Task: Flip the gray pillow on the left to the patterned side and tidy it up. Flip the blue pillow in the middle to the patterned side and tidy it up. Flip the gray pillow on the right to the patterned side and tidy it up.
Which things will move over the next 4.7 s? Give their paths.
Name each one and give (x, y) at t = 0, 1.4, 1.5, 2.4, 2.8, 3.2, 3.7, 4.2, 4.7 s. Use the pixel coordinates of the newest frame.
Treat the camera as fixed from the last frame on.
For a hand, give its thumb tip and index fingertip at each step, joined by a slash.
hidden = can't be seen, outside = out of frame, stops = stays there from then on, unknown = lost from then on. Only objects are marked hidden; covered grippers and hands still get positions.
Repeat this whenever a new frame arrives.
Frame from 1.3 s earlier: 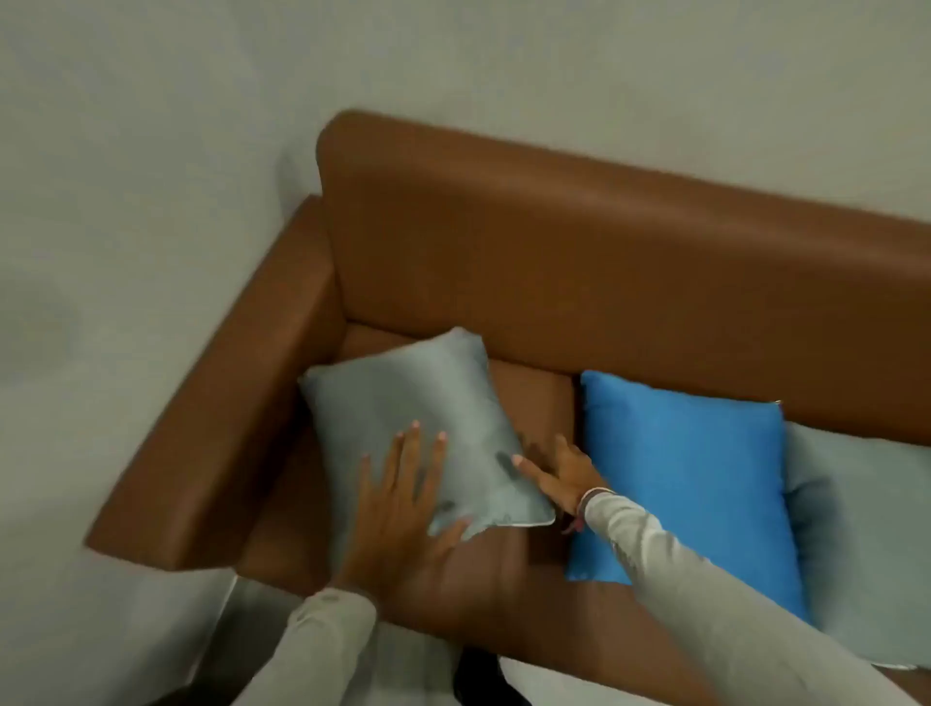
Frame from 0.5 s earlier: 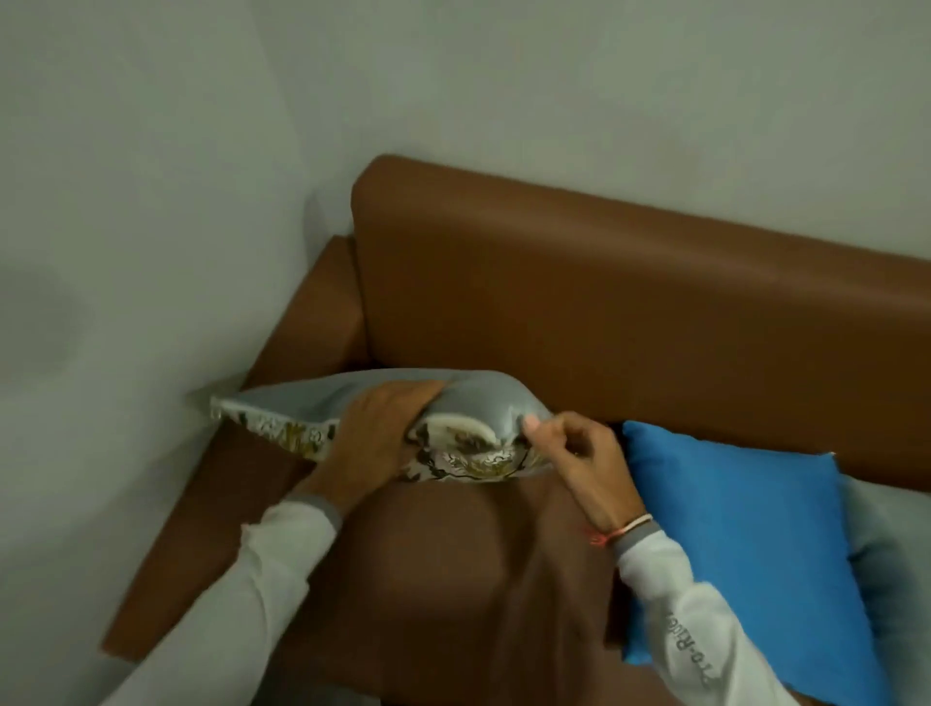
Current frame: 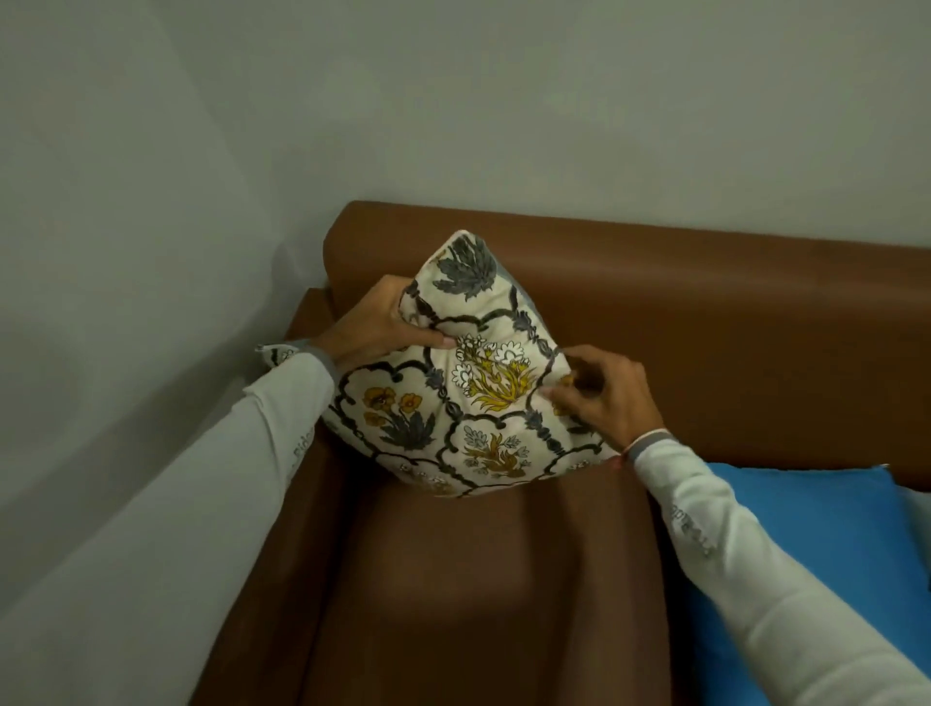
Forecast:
blue pillow with fan pattern: (815, 575) (815, 575) (815, 575) outside (879, 481) (847, 438) (827, 445) (793, 427) (793, 427)
cream floral pillow with gray back: (919, 524) (919, 524) (919, 524) (919, 524) (919, 524) (919, 524) (919, 524) (919, 524) outside
left hand: (450, 349)/(455, 314) (614, 518)/(609, 444) (674, 558)/(656, 482) outside (881, 530)/(839, 417) (887, 388)/(852, 330) (890, 401)/(848, 323) outside outside
right hand: (538, 392)/(549, 363) (738, 536)/(771, 482) (800, 581)/(838, 523) outside outside outside outside outside outside

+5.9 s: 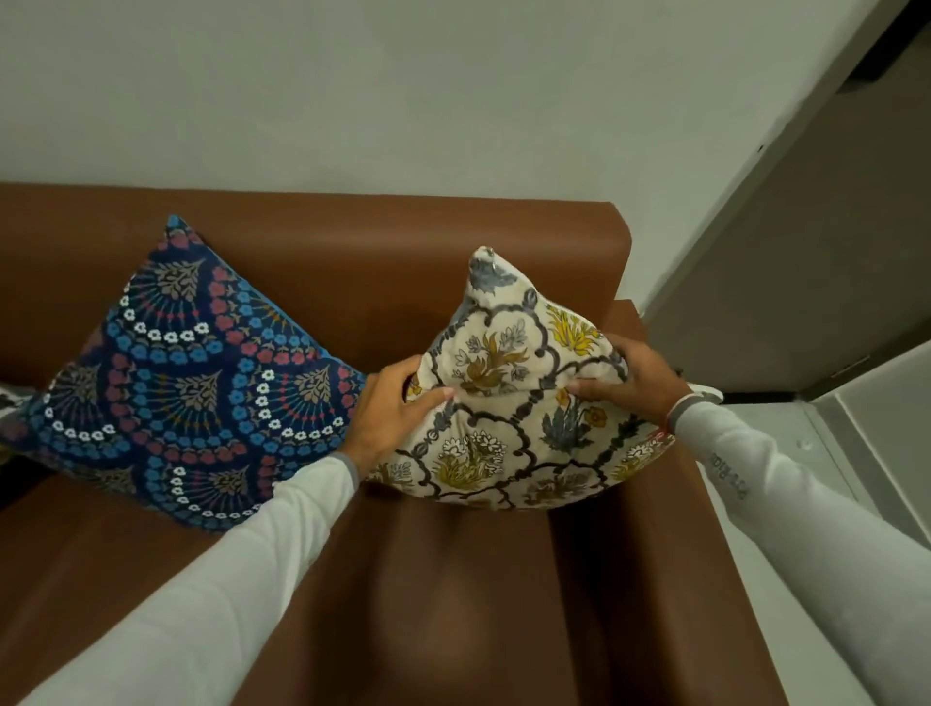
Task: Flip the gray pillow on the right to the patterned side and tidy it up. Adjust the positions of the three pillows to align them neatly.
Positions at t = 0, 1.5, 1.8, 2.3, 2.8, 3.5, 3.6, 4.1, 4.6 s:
blue pillow with fan pattern: (182, 386) (182, 386) (182, 386) (182, 386) (182, 386) (169, 376) (173, 378) (175, 383) (153, 382)
cream floral pillow with gray back: (516, 400) (533, 395) (539, 368) (519, 376) stops
left hand: (455, 386)/(449, 373) (476, 417)/(451, 344) (468, 397)/(459, 326) (406, 393)/(356, 297) (40, 354)/(27, 336) (69, 309)/(48, 335) (81, 313)/(59, 332) (76, 320)/(78, 298) outside
right hand: (565, 387)/(575, 357) (569, 429)/(599, 351) (574, 415)/(598, 358) (552, 420)/(632, 337) (178, 381)/(242, 310) (196, 362)/(245, 327) (202, 370)/(250, 334) (187, 375)/(258, 323) outside/(16, 278)

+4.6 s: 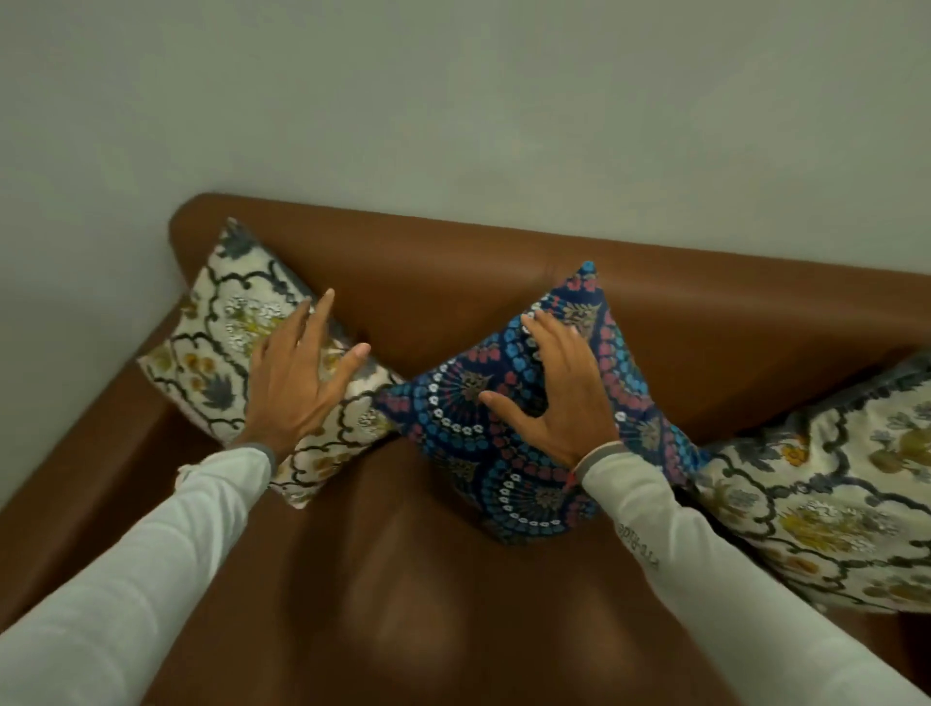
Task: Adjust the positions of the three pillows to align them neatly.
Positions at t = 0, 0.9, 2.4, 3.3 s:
cream floral pillow with gray back: (259, 364) (274, 358) (513, 496) hidden
cream floral pillow with gray back: (836, 495) (836, 495) (836, 495) (864, 457)
left hand: (358, 343)/(325, 295) (217, 318)/(231, 321) (854, 505)/(791, 416) (896, 448)/(828, 409)
right hand: (483, 390)/(524, 319) (271, 349)/(318, 324) outside outside

